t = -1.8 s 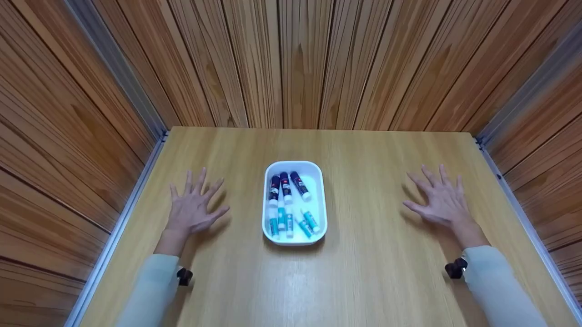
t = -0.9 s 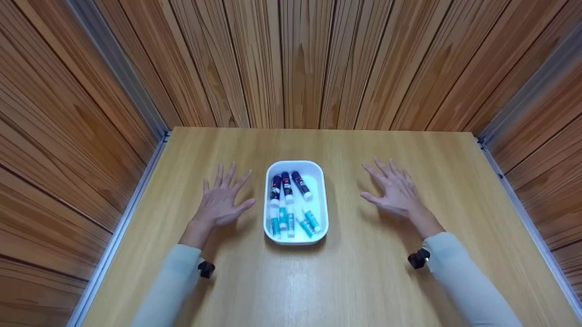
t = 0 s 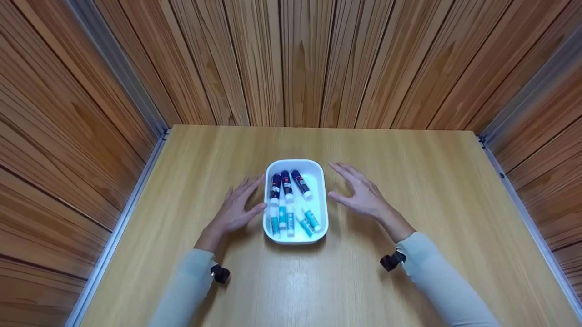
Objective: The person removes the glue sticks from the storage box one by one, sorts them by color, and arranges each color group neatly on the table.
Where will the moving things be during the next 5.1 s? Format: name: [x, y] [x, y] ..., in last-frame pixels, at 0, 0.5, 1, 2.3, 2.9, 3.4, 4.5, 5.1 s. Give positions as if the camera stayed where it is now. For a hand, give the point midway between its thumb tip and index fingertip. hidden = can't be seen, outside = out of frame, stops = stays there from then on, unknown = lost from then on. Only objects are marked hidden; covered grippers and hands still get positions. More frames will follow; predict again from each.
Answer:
right hand: [333, 179] [317, 171] [307, 166] [291, 177] [296, 177] [295, 180] [292, 183] [293, 174]

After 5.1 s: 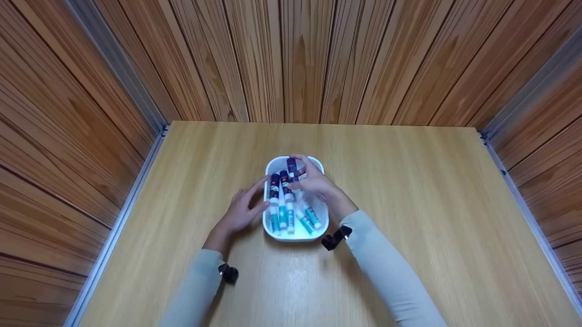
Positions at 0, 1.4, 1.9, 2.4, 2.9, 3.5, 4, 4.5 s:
purple glue stick: [294, 174] [338, 161] [345, 160] [347, 173] [350, 177] stops
right hand: [293, 171] [341, 157] [349, 158] [350, 169] [353, 173] [351, 174] [351, 174] [352, 169]

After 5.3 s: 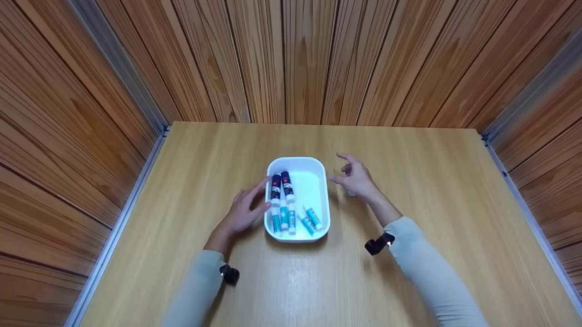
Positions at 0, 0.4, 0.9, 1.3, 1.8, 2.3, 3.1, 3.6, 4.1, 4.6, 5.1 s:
right hand: [338, 166] [324, 167] [305, 171] [297, 172] [290, 177] [288, 181] [288, 187] [288, 186] [288, 182] [290, 179] [294, 176]

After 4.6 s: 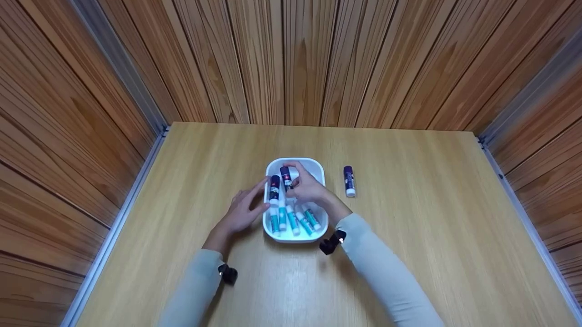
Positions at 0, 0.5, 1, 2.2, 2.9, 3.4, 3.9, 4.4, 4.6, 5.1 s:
purple glue stick: [287, 182] [291, 179] [302, 178] [343, 176] [361, 176] [363, 177] [361, 179] stops
right hand: [288, 180] [293, 177] [303, 175] [345, 173] [363, 172] stops

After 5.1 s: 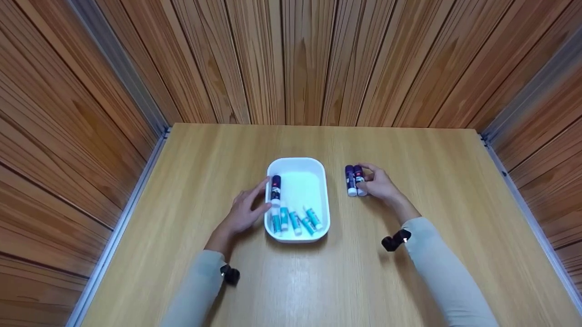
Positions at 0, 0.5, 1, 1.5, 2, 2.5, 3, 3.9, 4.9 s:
right hand: [363, 174] [365, 169] [359, 167] [342, 168] [318, 169] [298, 173] [287, 181] [280, 185] [280, 189]

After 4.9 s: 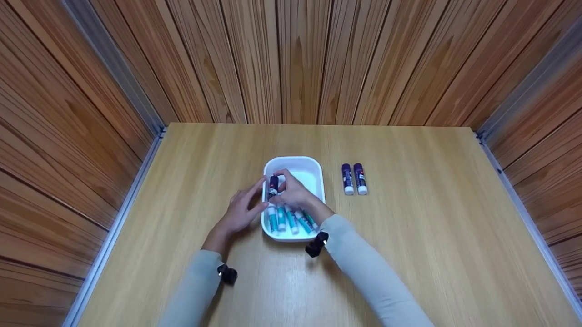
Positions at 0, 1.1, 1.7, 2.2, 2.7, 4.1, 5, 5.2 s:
purple glue stick: [273, 189] [273, 188] [277, 182] [281, 181] [285, 180] [327, 173] [366, 174] [369, 173]
right hand: [276, 188] [276, 186] [280, 180] [283, 179] [286, 175] [331, 167] [369, 169] [373, 168]

